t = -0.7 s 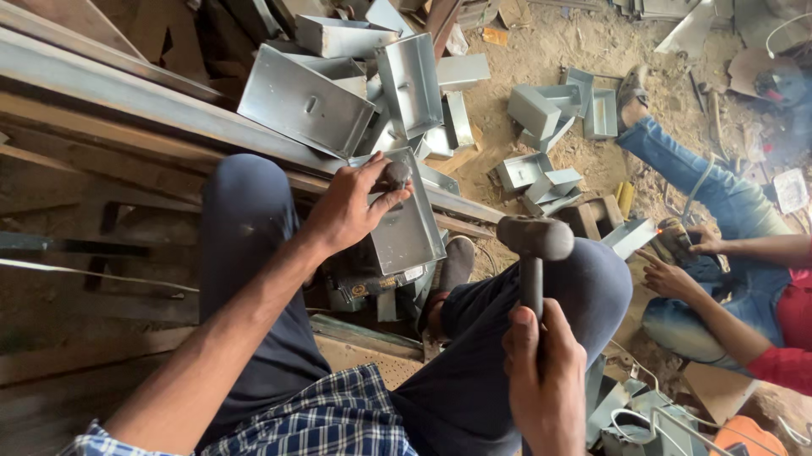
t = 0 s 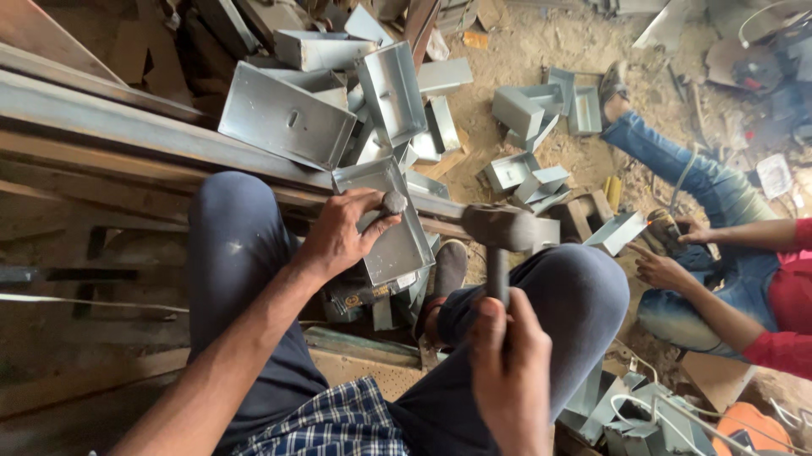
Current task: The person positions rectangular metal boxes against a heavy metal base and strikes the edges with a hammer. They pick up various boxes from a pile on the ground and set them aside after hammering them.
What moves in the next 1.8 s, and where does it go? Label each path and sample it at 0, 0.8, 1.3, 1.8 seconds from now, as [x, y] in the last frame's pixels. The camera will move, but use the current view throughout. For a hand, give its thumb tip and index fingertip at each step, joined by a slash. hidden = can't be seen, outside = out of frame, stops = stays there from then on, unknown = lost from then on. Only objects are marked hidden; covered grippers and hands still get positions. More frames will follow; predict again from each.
hammer: [497, 257] [458, 241] [446, 209] [449, 194]
steel punch: [392, 204] [387, 190] [378, 194] [378, 197]
left hand: [401, 220]/[393, 206] [393, 205]/[385, 188] [386, 212]/[373, 199] [387, 210]/[376, 203]
right hand: [489, 301]/[476, 317] [450, 283]/[441, 317] [458, 246]/[437, 264] [443, 240]/[442, 250]

